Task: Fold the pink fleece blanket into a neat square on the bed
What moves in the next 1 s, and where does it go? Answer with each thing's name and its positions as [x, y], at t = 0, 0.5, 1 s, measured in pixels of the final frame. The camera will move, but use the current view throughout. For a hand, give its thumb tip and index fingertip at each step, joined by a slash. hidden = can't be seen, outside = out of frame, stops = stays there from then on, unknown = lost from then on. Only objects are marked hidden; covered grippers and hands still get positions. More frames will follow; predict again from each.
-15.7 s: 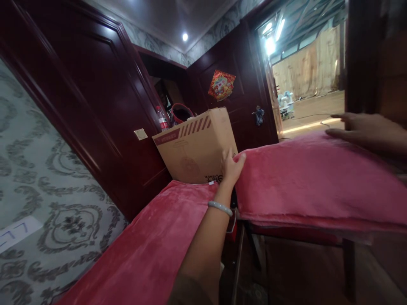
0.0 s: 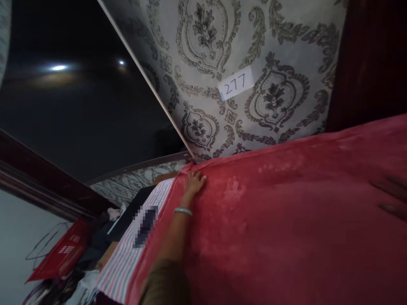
left hand: [205, 179]/[202, 175] [215, 206]/[212, 195] [235, 264]/[232, 243]

